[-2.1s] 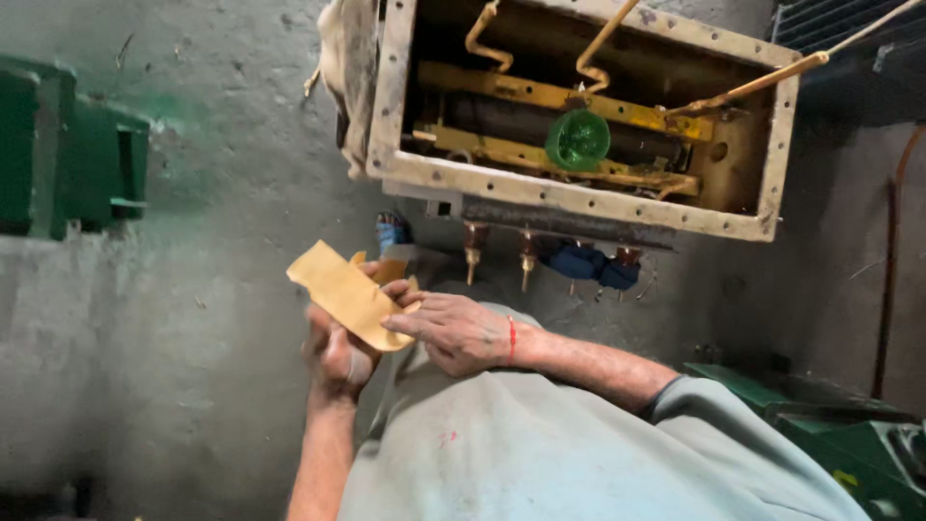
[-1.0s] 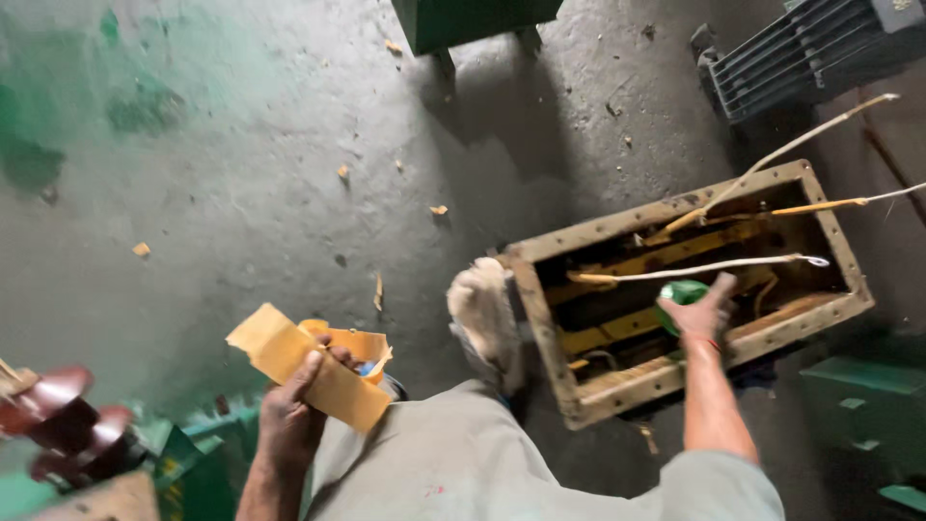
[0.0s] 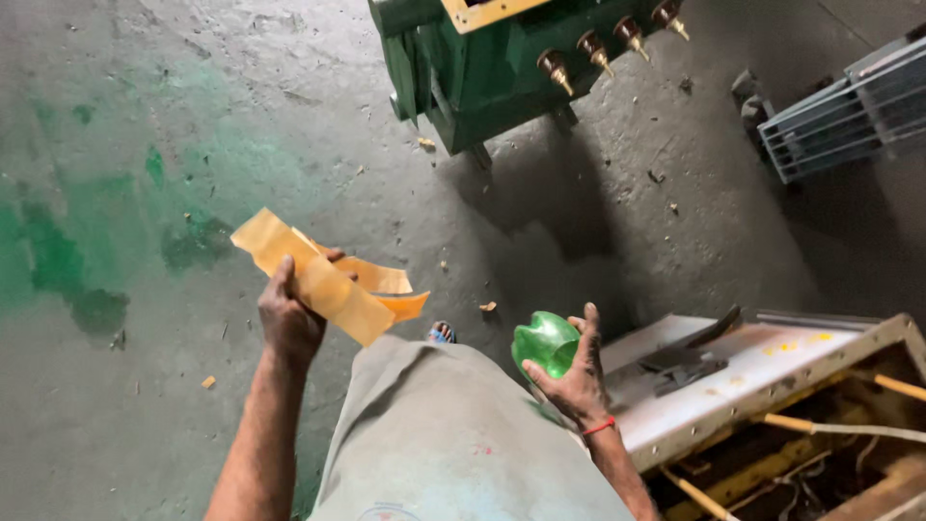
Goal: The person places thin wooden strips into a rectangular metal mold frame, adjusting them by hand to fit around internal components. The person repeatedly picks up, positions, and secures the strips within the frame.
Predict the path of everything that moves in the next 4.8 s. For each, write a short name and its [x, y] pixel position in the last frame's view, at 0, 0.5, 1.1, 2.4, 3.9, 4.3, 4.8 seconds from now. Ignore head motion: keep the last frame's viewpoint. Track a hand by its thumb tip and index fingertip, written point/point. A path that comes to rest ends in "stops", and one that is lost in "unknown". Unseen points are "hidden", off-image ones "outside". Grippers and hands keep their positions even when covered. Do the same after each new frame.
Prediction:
green plastic bottle-bottom cup: [546, 344] [568, 226] [606, 87] outside outside stops
short tan paper strip: [313, 278] [336, 45] [403, 51] [367, 30] outside [601, 9] [626, 62]
bunch of long tan paper strips: [376, 284] [367, 131] [381, 4] [384, 55] stops
left hand: [284, 258]/[320, 245] [325, 14]/[341, 20] [406, 44]/[386, 25] [359, 31]/[365, 38] outside [572, 2]/[560, 5] [587, 61]/[588, 68]
right hand: [529, 368]/[593, 308] [548, 248]/[623, 206] [592, 115]/[655, 51] outside outside [639, 0]/[621, 1] [670, 48]/[660, 54]

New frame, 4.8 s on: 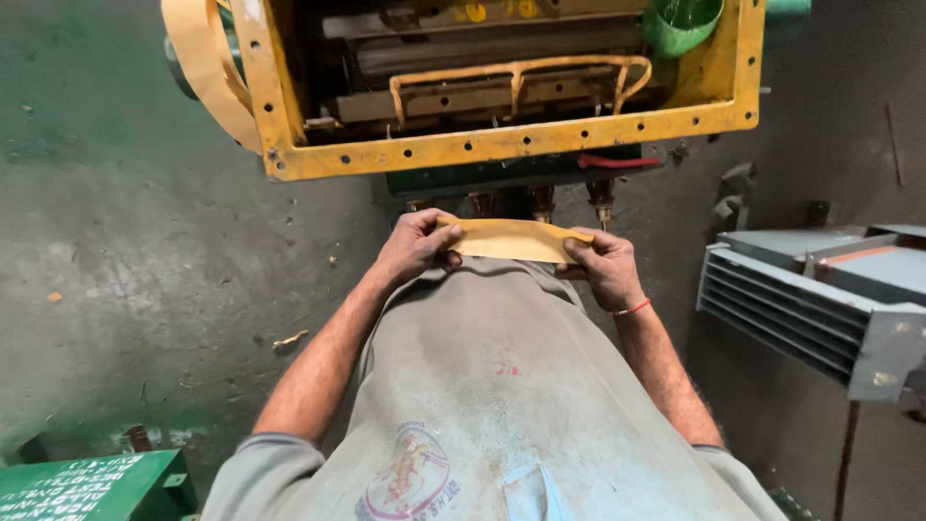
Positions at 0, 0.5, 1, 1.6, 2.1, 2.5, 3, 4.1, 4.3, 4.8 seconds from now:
short tan paper strip: [512, 239] [489, 289] [480, 301] [484, 298] [466, 296] [486, 300] [631, 390] [492, 290] [523, 257] [336, 254]
left hand: [459, 228]/[462, 230] [439, 273]/[452, 271] [424, 290]/[433, 292] [449, 287]/[434, 295] [428, 280]/[420, 269] [466, 287]/[457, 284] [466, 281]/[450, 279] [412, 295]/[417, 287] [373, 265]/[376, 257] [420, 301]/[420, 290]
right hand: [571, 242]/[564, 234] [539, 299]/[533, 288] [525, 308]/[524, 303] [517, 293]/[517, 299] [509, 294]/[517, 284] [520, 314]/[527, 304] [655, 374]/[683, 367] [562, 273]/[586, 224] [585, 238]/[614, 185] [432, 294]/[415, 237]

